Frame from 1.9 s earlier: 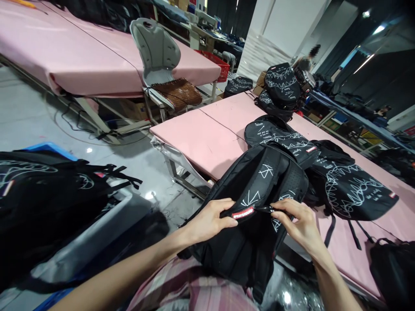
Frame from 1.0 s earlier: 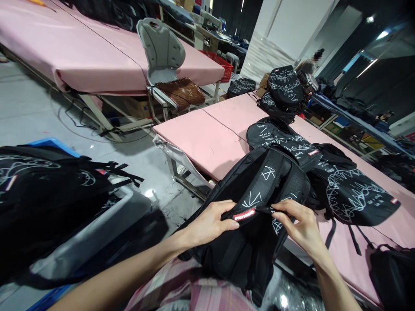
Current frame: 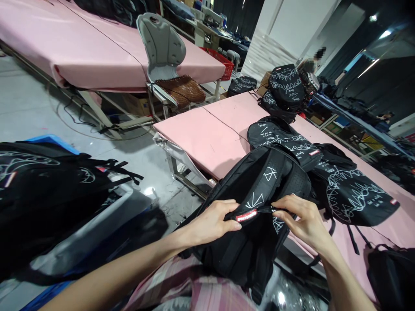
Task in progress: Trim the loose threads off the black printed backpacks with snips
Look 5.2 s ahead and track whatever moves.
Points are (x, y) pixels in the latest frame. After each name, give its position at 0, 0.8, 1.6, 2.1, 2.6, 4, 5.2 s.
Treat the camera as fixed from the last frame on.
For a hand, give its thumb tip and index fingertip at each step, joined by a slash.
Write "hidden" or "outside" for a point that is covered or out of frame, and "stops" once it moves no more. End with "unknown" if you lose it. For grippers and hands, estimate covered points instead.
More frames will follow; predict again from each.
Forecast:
small black thread snips: (268, 210) (265, 211) (260, 215) (252, 221) (251, 223) (284, 215) (271, 217)
left hand: (240, 224)/(239, 225) (239, 227)/(242, 226) (241, 227)/(241, 226) (243, 229)/(248, 227) (244, 230)/(250, 225) (240, 233)/(244, 225) (244, 233)/(250, 230)
right hand: (276, 212)/(272, 209) (271, 213)/(268, 210) (266, 216)/(263, 214) (258, 223)/(254, 220) (257, 226)/(250, 220) (279, 212)/(273, 210) (270, 216)/(264, 217)

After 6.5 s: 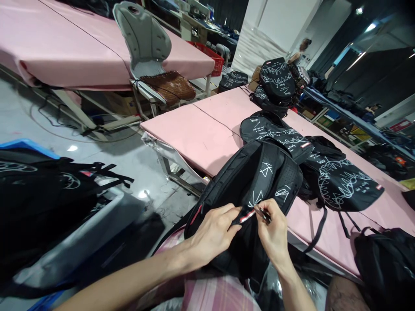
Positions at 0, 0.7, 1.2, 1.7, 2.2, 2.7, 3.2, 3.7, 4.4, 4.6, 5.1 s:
small black thread snips: (263, 213) (257, 215) (268, 206) (273, 208) (264, 215) (256, 225) (285, 208) (271, 213) (255, 249) (271, 223) (253, 232)
left hand: (237, 224)/(246, 217) (238, 226)/(244, 222) (238, 224)/(249, 216) (239, 226)/(247, 220) (235, 226)/(240, 226) (233, 226)/(237, 228) (233, 225)/(232, 224) (236, 227)/(239, 226) stops
right hand: (258, 214)/(256, 216) (261, 212)/(249, 210) (256, 206)/(260, 202) (258, 208)/(259, 205) (261, 207)/(250, 213) (256, 208)/(247, 210) (280, 205)/(275, 209) (257, 209)/(256, 211) (246, 239)/(243, 245) (257, 219)/(257, 226) (250, 229)/(246, 236)

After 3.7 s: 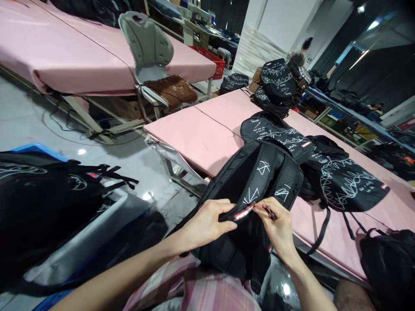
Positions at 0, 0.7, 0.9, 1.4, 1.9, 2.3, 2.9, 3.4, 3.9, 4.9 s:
small black thread snips: (270, 212) (252, 248) (270, 222) (251, 231) (264, 211) (255, 223) (254, 220) (260, 217) (256, 219) (265, 214)
left hand: (234, 225)/(237, 225) (234, 222)/(239, 226) (234, 224)/(237, 223) (234, 224)/(238, 224) (228, 224)/(236, 218) (233, 223)/(240, 221) (235, 223)/(242, 221) (234, 222)/(240, 219) (235, 223)/(242, 219) (236, 222)/(244, 216)
right hand: (256, 208)/(255, 210) (243, 237)/(241, 244) (255, 218)/(255, 225) (248, 228)/(244, 235) (265, 213)/(264, 208) (259, 228)/(256, 226) (260, 229)/(257, 225) (265, 224)/(261, 221) (262, 226)/(259, 223) (269, 220)/(265, 217)

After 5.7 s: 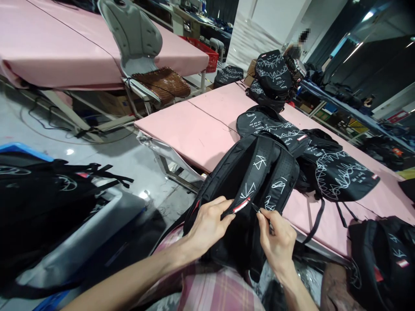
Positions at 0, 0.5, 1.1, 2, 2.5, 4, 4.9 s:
black printed backpack: (245, 205) (245, 205) (246, 204) (250, 202) (256, 200) (259, 200) (260, 199)
small black thread snips: (257, 210) (250, 215) (265, 201) (262, 206) stops
left hand: (231, 214)/(238, 209) (232, 214)/(239, 209) (235, 214)/(243, 214) (238, 218)/(242, 213) (237, 200)/(240, 202) (236, 204)/(234, 209) (239, 202)/(237, 207)
right hand: (261, 218)/(257, 216) (258, 224)/(254, 221) (247, 205)/(250, 206) (252, 203)/(254, 213) stops

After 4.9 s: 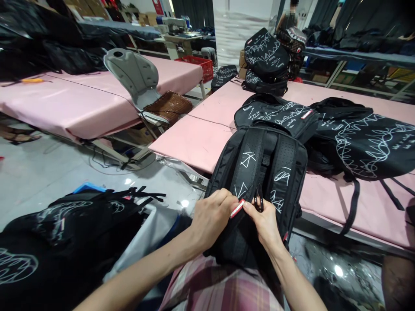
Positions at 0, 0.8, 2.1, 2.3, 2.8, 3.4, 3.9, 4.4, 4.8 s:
left hand: (233, 201)/(233, 207) (226, 208)/(229, 213) (219, 219)/(213, 228) (229, 208)/(230, 208) (227, 199)/(234, 202) (234, 205)/(235, 200) (234, 204)/(239, 208) (226, 206)/(230, 210) (230, 203)/(236, 202)

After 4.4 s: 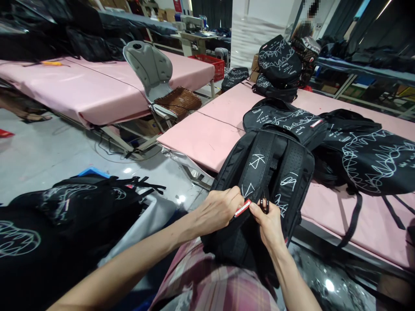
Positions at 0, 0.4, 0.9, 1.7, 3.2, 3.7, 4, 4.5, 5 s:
black printed backpack: (262, 199) (261, 198) (262, 199) (260, 201) (247, 220) (245, 220) (248, 211) (251, 208) (264, 189)
small black thread snips: (265, 203) (265, 204) (264, 204) (264, 203) (258, 237) (257, 236) (269, 239) (293, 220) (336, 178)
left hand: (233, 204)/(236, 209) (238, 201)/(243, 201) (245, 204)/(240, 207) (233, 206)/(231, 219) (242, 246)/(252, 227) (242, 245)/(251, 226) (230, 234)/(240, 217) (220, 185)/(220, 182) (300, 118)/(304, 118)
right hand: (250, 204)/(257, 213) (251, 203)/(256, 213) (249, 204)/(255, 213) (252, 202)/(260, 213) (263, 243)/(262, 236) (265, 242)/(261, 235) (269, 241)/(267, 232) (280, 214)/(281, 211) (327, 170)/(324, 168)

